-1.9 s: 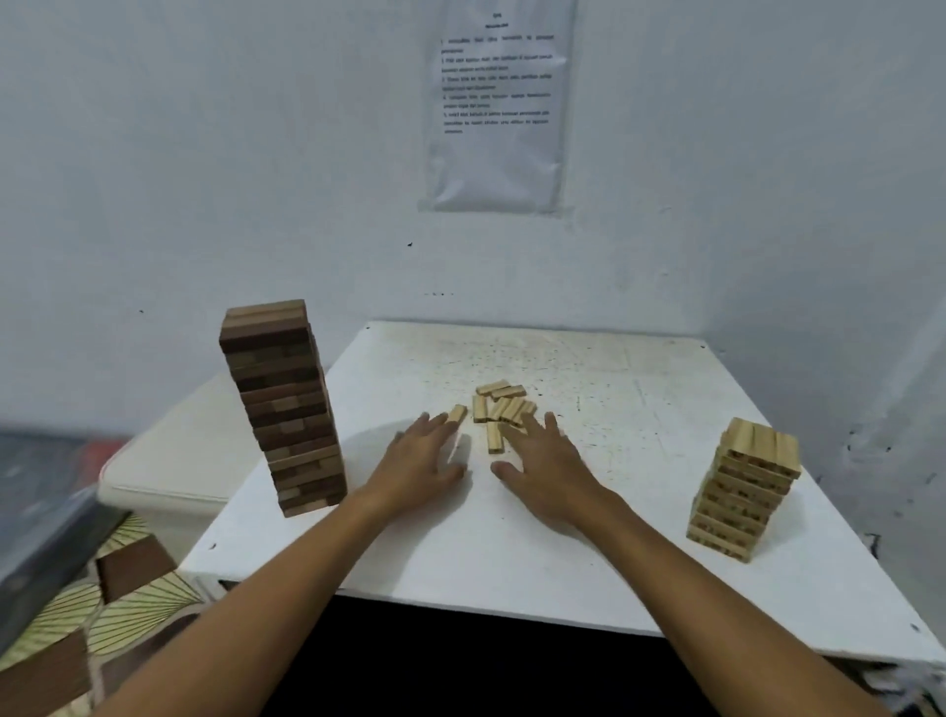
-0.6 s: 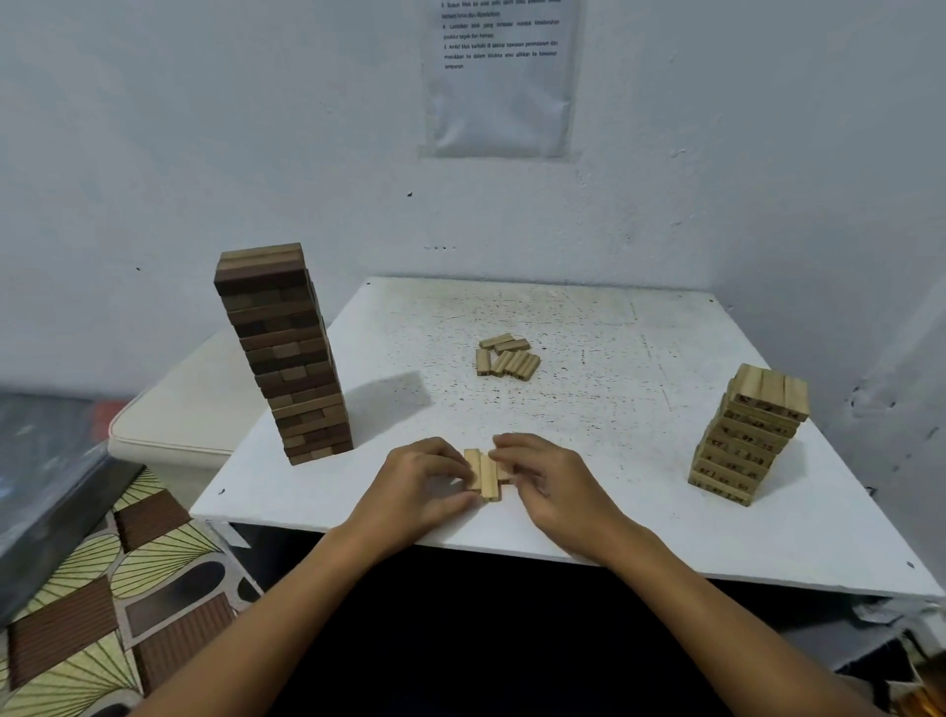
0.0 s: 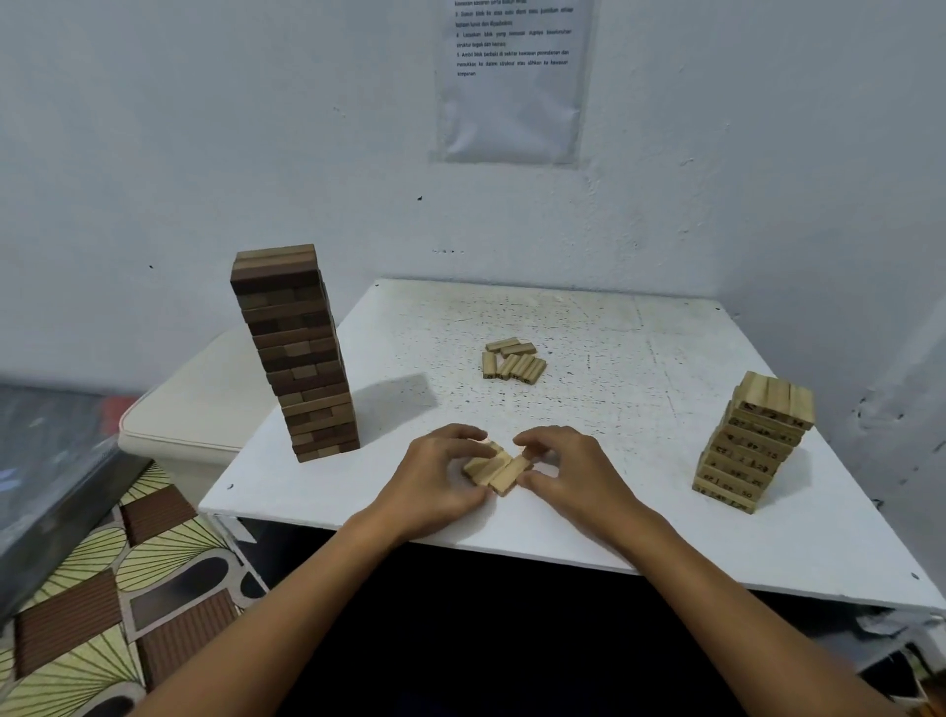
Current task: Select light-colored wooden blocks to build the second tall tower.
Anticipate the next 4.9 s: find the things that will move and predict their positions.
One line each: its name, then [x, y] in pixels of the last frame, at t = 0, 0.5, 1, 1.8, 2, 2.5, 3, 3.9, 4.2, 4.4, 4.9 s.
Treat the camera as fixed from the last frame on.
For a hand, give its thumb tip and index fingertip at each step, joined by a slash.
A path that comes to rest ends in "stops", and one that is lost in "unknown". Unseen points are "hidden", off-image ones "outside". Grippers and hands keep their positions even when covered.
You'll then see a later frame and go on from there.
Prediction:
row of three light wooden blocks: [497, 467] [486, 471] [487, 472] [488, 471] [487, 470] [492, 453] [651, 339] [776, 383] [772, 387] stops
left hand: [491, 487]/[497, 452] [485, 481]/[498, 405] [439, 409]/[452, 387] [470, 491]/[469, 412] [471, 488]/[469, 416] [480, 477]/[473, 401] [639, 359]/[625, 283] [762, 394]/[761, 328] stops
right hand: [518, 476]/[509, 443] [517, 466]/[503, 448] [535, 406]/[535, 384] [499, 503]/[497, 403] [500, 499]/[500, 402] [504, 481]/[501, 393] [669, 367]/[678, 283] [794, 409]/[819, 330] [788, 413]/[813, 335] stops

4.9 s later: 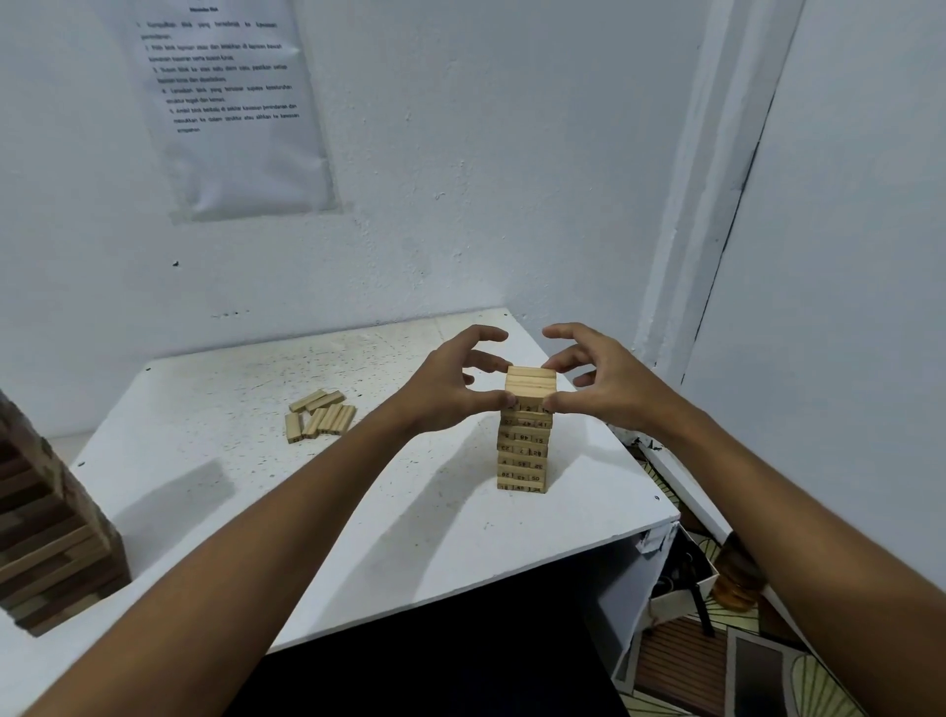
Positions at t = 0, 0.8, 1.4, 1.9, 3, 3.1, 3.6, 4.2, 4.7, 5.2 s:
row of three light wooden blocks: [330, 420] [330, 420] [330, 420] [330, 420] [330, 420] [330, 420] [330, 420] [330, 420] [320, 427] [317, 515]
left hand: [516, 397]/[506, 338] [505, 393]/[496, 354] [500, 459]/[488, 418] [499, 452]/[487, 417] [486, 453]/[476, 426] [467, 445]/[460, 418] [333, 449]/[329, 415] [304, 463]/[301, 429] [316, 447]/[322, 453] [306, 541]/[314, 536]
right hand: [538, 403]/[541, 332] [548, 384]/[548, 328] [538, 465]/[555, 380] [533, 467]/[552, 378] [564, 429]/[565, 378] [577, 393]/[575, 364] [428, 366]/[420, 331] [333, 451]/[326, 422] [334, 442]/[322, 422] [342, 526]/[312, 501]

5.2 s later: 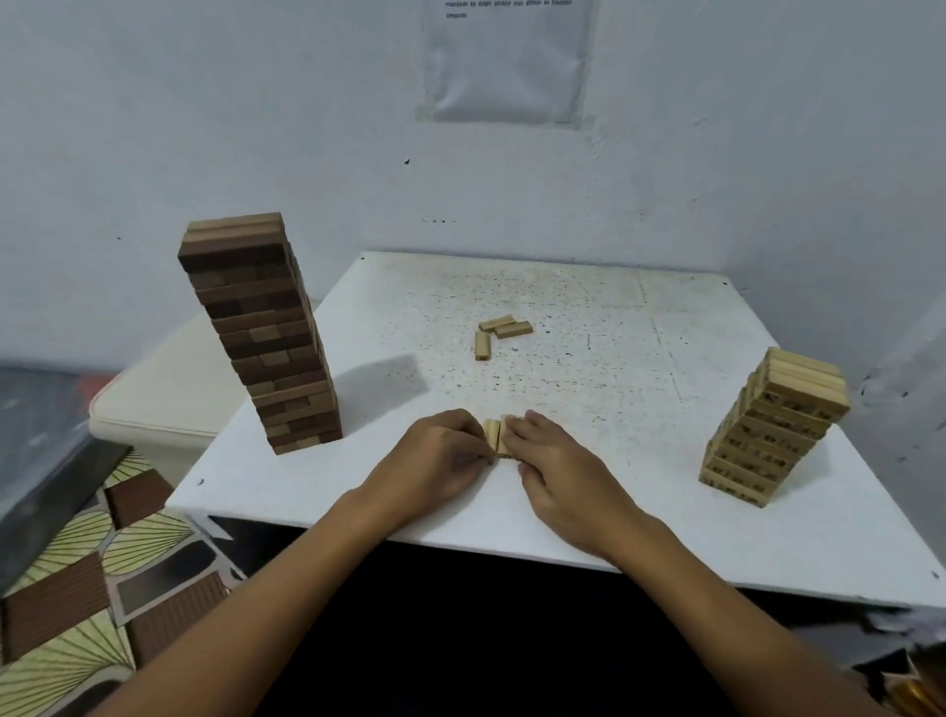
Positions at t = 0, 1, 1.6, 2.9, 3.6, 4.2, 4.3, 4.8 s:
row of three light wooden blocks: [497, 438] [502, 479] [497, 476] [566, 378] [802, 348] [807, 366] stops
left hand: [488, 460]/[495, 458] [506, 515]/[501, 417] [502, 506]/[498, 414] [561, 409]/[558, 314] [794, 374]/[815, 278] [807, 385]/[827, 293] [806, 386]/[827, 295] [805, 388]/[822, 299]
right hand: [525, 458]/[498, 424] [518, 507]/[507, 417] [511, 498]/[502, 411] [571, 408]/[568, 313] [807, 376]/[822, 292] [819, 392]/[835, 310] stops

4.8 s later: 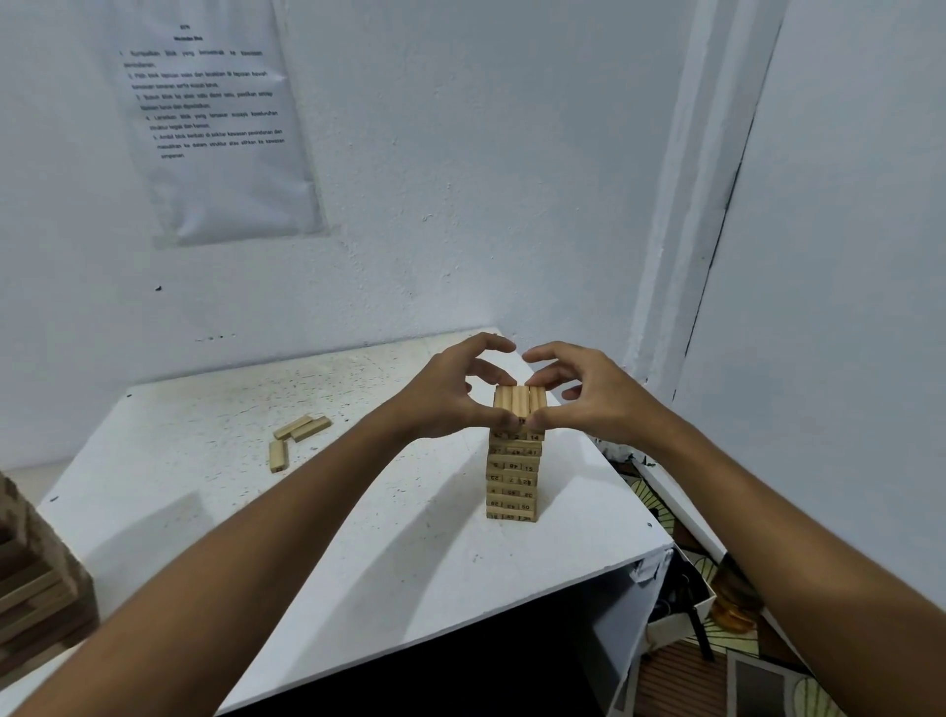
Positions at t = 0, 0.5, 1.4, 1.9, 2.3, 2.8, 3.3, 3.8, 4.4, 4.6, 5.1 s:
left hand: [518, 420]/[512, 349] [518, 419]/[516, 357] [523, 420]/[519, 364] [513, 418]/[511, 363] [511, 417]/[510, 367] [512, 420]/[511, 367] [511, 418]/[509, 369] [511, 416]/[507, 372] [479, 393]/[472, 359] [411, 393]/[406, 360] [259, 498]/[251, 467]
right hand: [525, 422]/[522, 357] [525, 423]/[522, 359] [524, 420]/[524, 355] [530, 423]/[528, 351] [529, 421]/[527, 352] [529, 423]/[526, 351] [528, 423]/[526, 350] [527, 423]/[525, 353] [504, 376]/[502, 332] [450, 364]/[443, 321] [307, 463]/[298, 428]

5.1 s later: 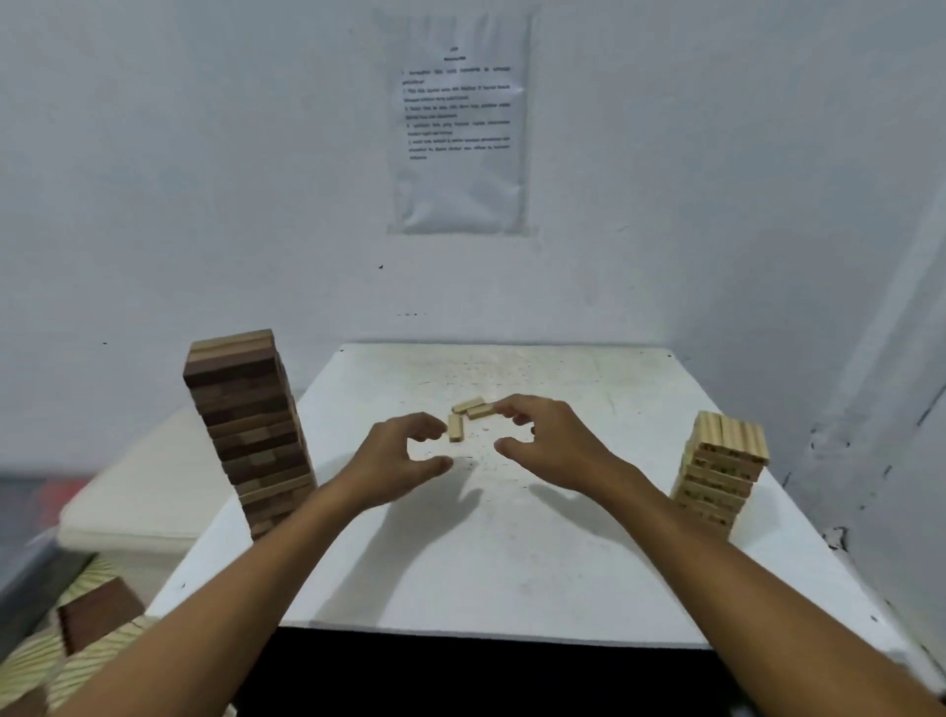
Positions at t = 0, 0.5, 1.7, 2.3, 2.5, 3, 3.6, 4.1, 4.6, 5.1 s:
row of three light wooden blocks: [467, 414] [459, 414] [444, 521] [454, 543] [452, 544] [452, 547] [453, 546] [457, 549] stops
left hand: [450, 460]/[444, 431] [466, 459]/[460, 422] [435, 550]/[448, 528] [441, 573]/[434, 557] [446, 579]/[434, 547] [446, 579]/[437, 552] [471, 569]/[448, 551] [449, 570]/[461, 507] [406, 488]/[430, 460] [396, 489]/[422, 460]
right hand: [497, 440]/[491, 407] [473, 418]/[464, 398] [470, 536]/[435, 528] [463, 561]/[442, 492] [454, 574]/[450, 489] [461, 568]/[449, 494] [474, 548]/[466, 543] [488, 540]/[460, 542] [500, 467]/[495, 445] [495, 471]/[504, 446]

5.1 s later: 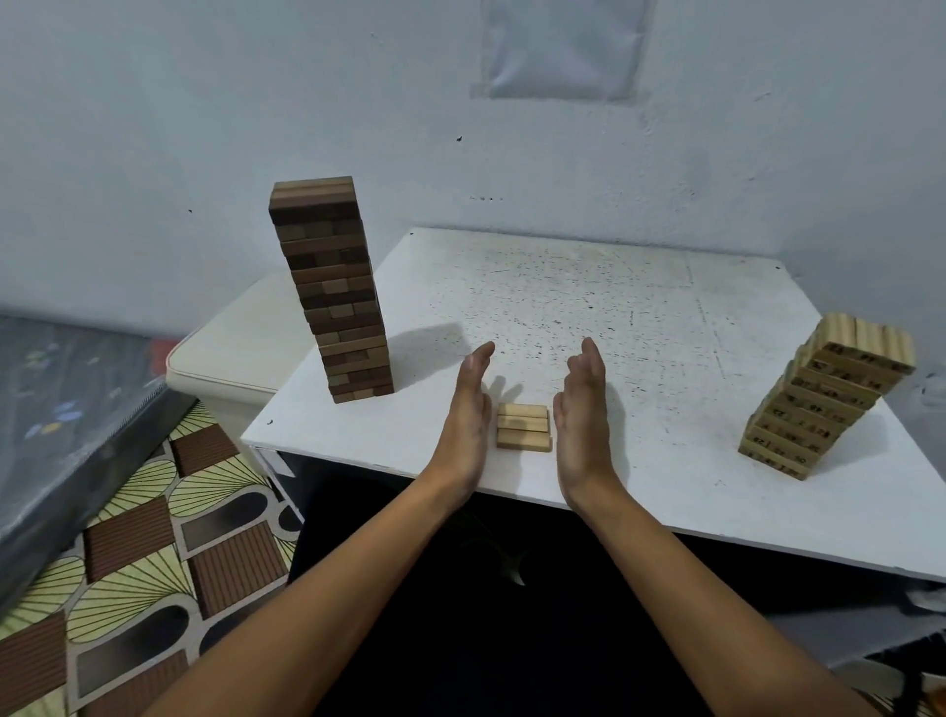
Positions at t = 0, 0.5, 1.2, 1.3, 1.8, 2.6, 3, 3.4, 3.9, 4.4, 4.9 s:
row of three light wooden blocks: [523, 427] [523, 427] [522, 427] [522, 427] [523, 426] [524, 427] [575, 331] [753, 246] [922, 289] [896, 319] [893, 323]
left hand: [473, 355]/[497, 337] [470, 365]/[489, 337] [491, 371]/[499, 346] [515, 397]/[500, 348] [510, 450]/[506, 365] [512, 449]/[494, 352] [555, 357]/[538, 261] [728, 275]/[709, 170] [874, 314]/[888, 212] [853, 337]/[867, 247] [855, 342]/[865, 250]
right hand: [575, 354]/[585, 333] [593, 365]/[601, 343] [544, 375]/[584, 339] [539, 399]/[571, 335] [537, 456]/[546, 346] [537, 451]/[545, 351] [582, 361]/[590, 265] [748, 285]/[780, 182] [912, 327]/outside [887, 354]/[937, 261] [884, 356]/[933, 264]

